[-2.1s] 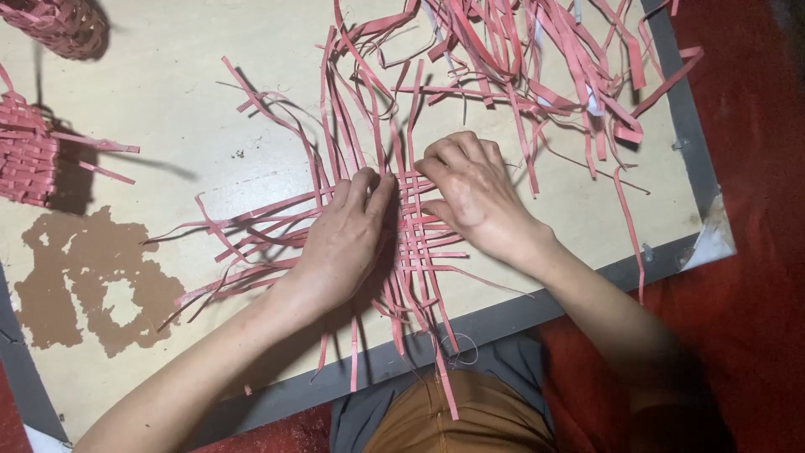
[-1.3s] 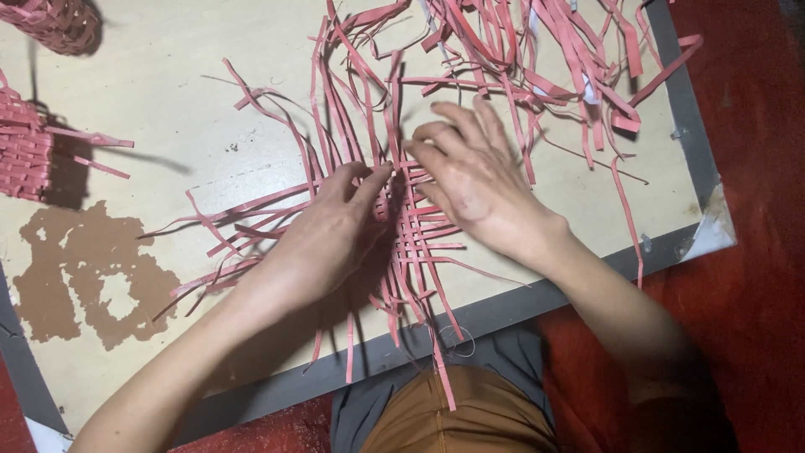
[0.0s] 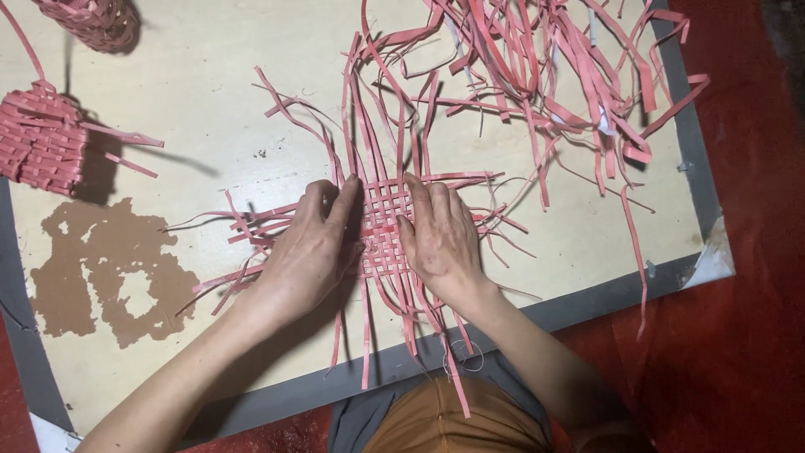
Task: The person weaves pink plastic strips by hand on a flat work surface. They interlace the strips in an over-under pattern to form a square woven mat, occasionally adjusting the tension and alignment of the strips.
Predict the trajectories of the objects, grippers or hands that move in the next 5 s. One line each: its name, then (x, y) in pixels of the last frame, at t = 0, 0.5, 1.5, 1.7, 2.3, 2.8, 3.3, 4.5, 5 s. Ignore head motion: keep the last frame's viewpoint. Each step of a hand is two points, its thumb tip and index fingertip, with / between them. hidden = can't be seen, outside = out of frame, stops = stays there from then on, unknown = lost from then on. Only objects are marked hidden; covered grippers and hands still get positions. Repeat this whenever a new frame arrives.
left hand: (352, 250)/(350, 185) (354, 245)/(363, 187) (351, 248)/(362, 206) (350, 249)/(357, 215) (355, 244)/(361, 207) (353, 246)/(360, 206) (356, 246)/(361, 206) (354, 246)/(364, 196) (354, 247)/(361, 195)
right hand: (405, 220)/(408, 176) (404, 216)/(409, 175) (404, 216)/(405, 189) (404, 214)/(405, 186) (406, 216)/(410, 196) (404, 216)/(407, 192) (405, 214)/(407, 187) (407, 218)/(392, 181) (410, 219)/(392, 184)

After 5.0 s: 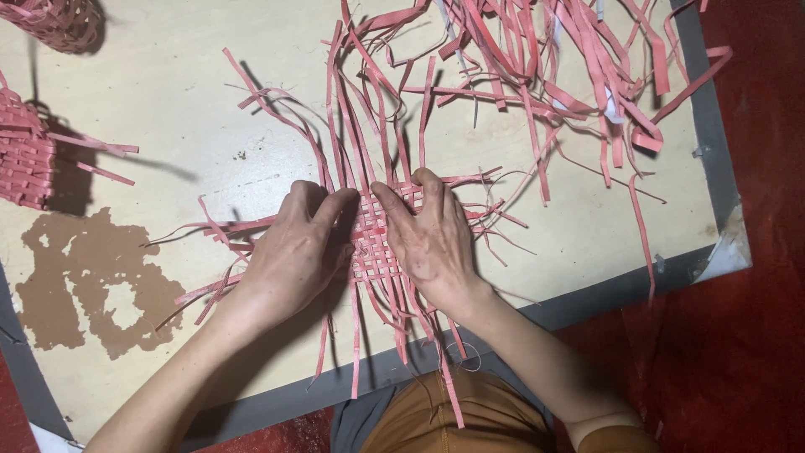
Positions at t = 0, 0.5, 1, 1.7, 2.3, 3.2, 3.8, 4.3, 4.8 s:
pink woven strip mat: (372, 233) (372, 235) (379, 251) (372, 240) (370, 239) (371, 238) (369, 238) (372, 235) (373, 233)
left hand: (341, 254)/(346, 199) (339, 250)/(347, 199) outside/(278, 445) (358, 295)/(337, 239) (324, 302)/(320, 251) (338, 298)/(329, 245) (341, 289)/(322, 239) (342, 283)/(322, 215) (346, 281)/(332, 210)
right hand: (399, 222)/(379, 187) (398, 222)/(379, 189) (436, 266)/(433, 232) (391, 249)/(397, 197) stops

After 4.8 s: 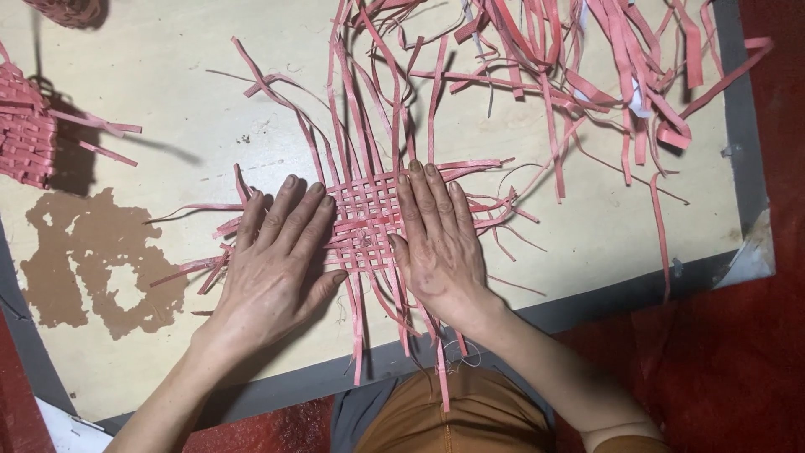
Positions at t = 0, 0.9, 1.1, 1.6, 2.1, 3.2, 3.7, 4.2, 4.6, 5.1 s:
pink woven strip mat: (374, 223) (370, 229) (372, 227) (372, 224) (375, 233) (388, 237) (387, 232) stops
left hand: (343, 271)/(332, 197) (311, 267)/(330, 235) (312, 265)/(330, 233) (309, 265)/(333, 231) (301, 274)/(329, 234) (423, 267)/(417, 201) (421, 262)/(416, 197) stops
right hand: (392, 235)/(401, 180) (394, 236)/(401, 182) (394, 237)/(402, 183) (393, 235)/(401, 179) (399, 236)/(407, 182) (462, 271)/(456, 237) (435, 236)/(436, 202) (436, 235)/(431, 192) (436, 233)/(432, 187) (434, 236)/(428, 181)

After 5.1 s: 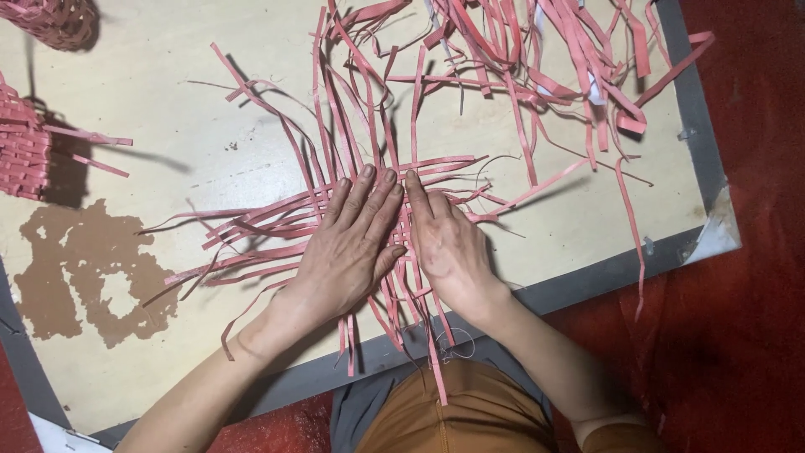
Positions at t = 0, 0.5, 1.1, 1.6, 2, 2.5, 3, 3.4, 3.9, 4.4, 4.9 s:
pink woven strip mat: (371, 219) (371, 219) (369, 220) (374, 222) (365, 245) (366, 229) (377, 223) (381, 216) (377, 216) stops
left hand: (408, 249)/(401, 190) (409, 249)/(402, 191) (408, 251)/(402, 191) (408, 251)/(403, 191) (286, 345)/(296, 305) (287, 329)/(321, 272) (372, 207)/(408, 165) (385, 194)/(424, 156) (386, 183)/(413, 157) (388, 183)/(412, 157) (382, 187)/(410, 155)
right hand: (419, 226)/(409, 174) (416, 225)/(407, 176) (417, 221)/(405, 168) (419, 225)/(406, 170) (506, 242)/(486, 201) (435, 234)/(429, 207) (415, 236)/(418, 196) (415, 243)/(420, 195) (406, 252)/(413, 200) (430, 252)/(411, 202) (436, 259)/(415, 206)

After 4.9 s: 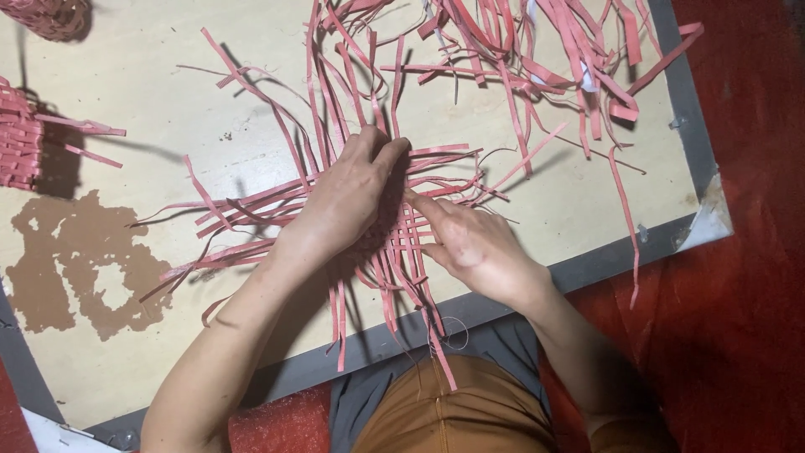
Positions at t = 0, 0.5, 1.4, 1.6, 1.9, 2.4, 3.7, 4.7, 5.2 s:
pink woven strip mat: (366, 206) (377, 213) (341, 230) (339, 230) (348, 221) (355, 212) (354, 220) (338, 197) (325, 193)
left hand: (376, 176)/(403, 144) (377, 173)/(403, 144) (209, 327)/(201, 282) (298, 304)/(327, 242) (310, 259)/(314, 210) (345, 257)/(333, 208) (304, 354)/(323, 318) (309, 226)/(305, 220) (288, 223)/(286, 201)
right hand: (431, 247)/(409, 195) (436, 252)/(411, 200) (408, 237)/(396, 198) (388, 219)/(385, 166) (429, 169)/(414, 135) (413, 201)/(411, 147) (425, 248)/(410, 223) (409, 260)/(390, 238) (486, 190)/(477, 86)

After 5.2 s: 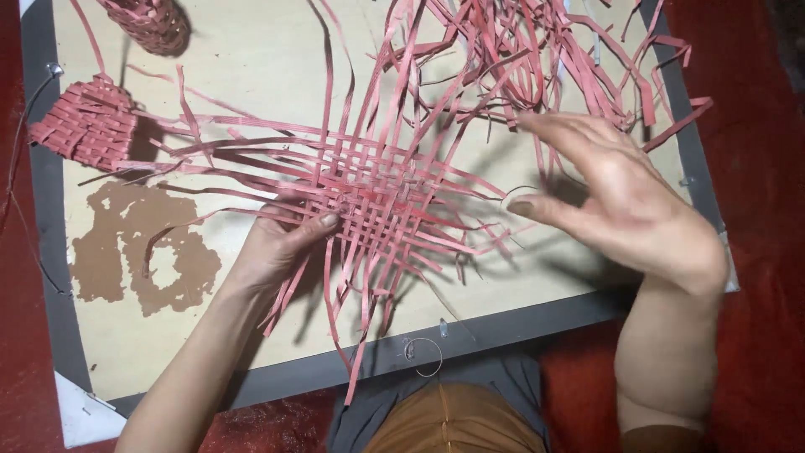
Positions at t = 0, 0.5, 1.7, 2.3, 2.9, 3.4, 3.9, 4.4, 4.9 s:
pink woven strip mat: (371, 199) (364, 187) (370, 201) (370, 201) (370, 197) (370, 198) (393, 195) (389, 194) (386, 197)
left hand: (334, 222)/(333, 204) (334, 204)/(338, 192) (293, 317)/(330, 302) (366, 214)/(360, 172) (367, 213)/(365, 169) (367, 210)/(368, 169) (364, 212)/(368, 169) (363, 223)/(359, 198) (370, 226)/(367, 202)
right hand: (518, 205)/(517, 120) (433, 171)/(443, 178) (419, 229)/(403, 193) (385, 225)/(383, 176) (379, 203)/(381, 159) (380, 200)/(383, 161) (459, 164)/(464, 114) (515, 98)/(534, 76) (525, 105)/(537, 107)

